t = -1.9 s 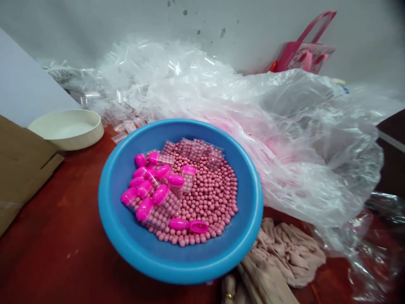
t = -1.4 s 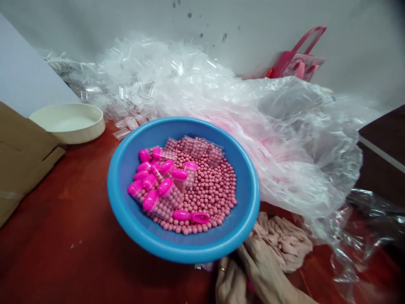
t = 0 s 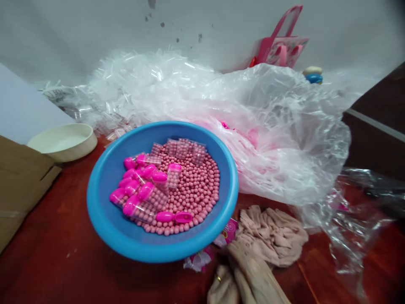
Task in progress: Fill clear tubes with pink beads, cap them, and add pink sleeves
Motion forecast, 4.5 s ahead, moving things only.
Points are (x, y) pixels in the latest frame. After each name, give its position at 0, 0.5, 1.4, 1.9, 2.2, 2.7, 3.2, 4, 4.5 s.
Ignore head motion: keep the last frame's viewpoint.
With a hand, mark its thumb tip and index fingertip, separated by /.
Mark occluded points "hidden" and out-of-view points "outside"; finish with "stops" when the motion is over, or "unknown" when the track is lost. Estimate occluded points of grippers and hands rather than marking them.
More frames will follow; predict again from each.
clear bead tube with pink cap: hidden hidden (236, 278) (207, 233) (194, 212) (175, 182) stops
clear tube of pink beads: (156, 149) (156, 149) (156, 149) (156, 149) (156, 149) (156, 149) hidden hidden (142, 151)
right hand: (237, 268)/(220, 249) (217, 242)/(209, 244) (232, 282)/(223, 269) unknown

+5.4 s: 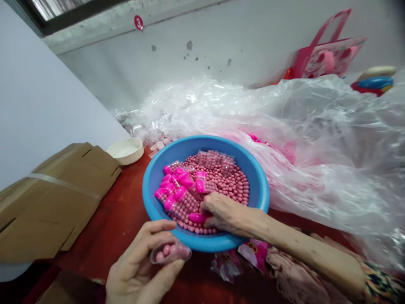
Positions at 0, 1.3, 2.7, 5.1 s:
clear tube of pink beads: hidden (201, 209) (205, 218) outside
pink flip-top cap: (200, 218) (213, 191) (201, 199) (289, 299)
right hand: (206, 218)/(211, 220) (210, 194)/(211, 188) (200, 221)/(203, 194) unknown

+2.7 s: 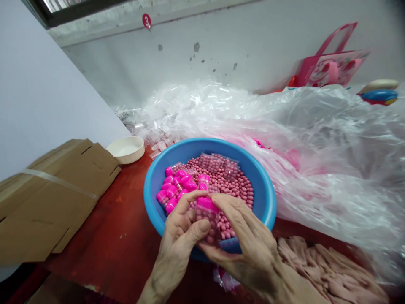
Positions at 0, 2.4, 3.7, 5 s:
clear tube of pink beads: (207, 223) outside hidden (206, 256)
pink flip-top cap: (207, 204) outside outside (207, 234)
left hand: (211, 219)/(205, 192) outside outside (240, 260)/(217, 228)

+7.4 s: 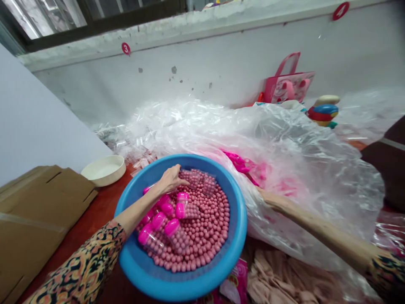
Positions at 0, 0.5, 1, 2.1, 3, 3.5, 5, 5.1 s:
clear tube of pink beads: (185, 177) (185, 177) (184, 173) (182, 224) (181, 224) (178, 229) (179, 236) (178, 236)
clear tube of pink beads: (196, 178) (196, 178) (196, 178) (179, 215) (179, 215) (176, 219) (176, 227) (176, 227)
pink flip-top cap: hidden hidden hidden (224, 187) (215, 197) stops
left hand: (187, 176)/(185, 171) (189, 177)/(187, 174) (186, 172)/(184, 171) (186, 229)/(183, 212) (185, 231)/(183, 215) (184, 234)/(183, 215) (186, 246)/(182, 219) (186, 245)/(180, 220)

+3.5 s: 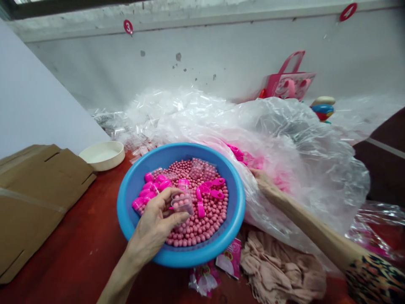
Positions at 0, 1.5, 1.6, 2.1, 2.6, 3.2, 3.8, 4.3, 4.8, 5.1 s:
clear tube of pink beads: (184, 206) (184, 212) (183, 212) (205, 233) (211, 226) (229, 193) (234, 208) (268, 301) (250, 296) (251, 298)
clear tube of pink beads: (180, 198) (181, 205) (181, 205) (198, 221) (203, 219) (216, 200) (214, 203) (211, 206) stops
pink flip-top cap: hidden hidden hidden (244, 234) (231, 217) (253, 188) (261, 203) (279, 260) (259, 284) (261, 293)
left hand: (189, 211)/(187, 195) (192, 220)/(187, 198) (191, 219)/(185, 199) (212, 246)/(208, 222) (205, 233)/(219, 219) (214, 206)/(216, 204) (228, 215)/(235, 208) outside/(269, 303) (248, 302)/(255, 293) outside/(256, 296)

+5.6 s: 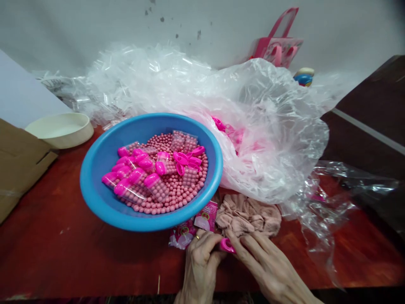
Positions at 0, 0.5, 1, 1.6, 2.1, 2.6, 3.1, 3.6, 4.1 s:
clear tube of pink beads: (222, 252) (221, 247) hidden hidden (229, 251) (227, 255) (230, 260) (233, 265) hidden
pink flip-top cap: (228, 245) (227, 241) (227, 243) (230, 251) (239, 247) (236, 249) (226, 251) (239, 257) (235, 263)
left hand: (218, 247)/(230, 246) (219, 246)/(229, 247) (221, 247)/(228, 245) (219, 252)/(229, 235) (218, 246)/(226, 233) (221, 253)/(232, 245) (213, 257)/(233, 253) (228, 265)/(236, 262) (228, 261)/(240, 259)
right hand: (248, 258)/(224, 235) (253, 261)/(222, 233) (246, 249)/(219, 229) (254, 266)/(228, 248) (241, 249)/(235, 222) (239, 255)/(228, 235) (228, 257)/(224, 233) (244, 231)/(227, 234) (238, 258)/(223, 233)

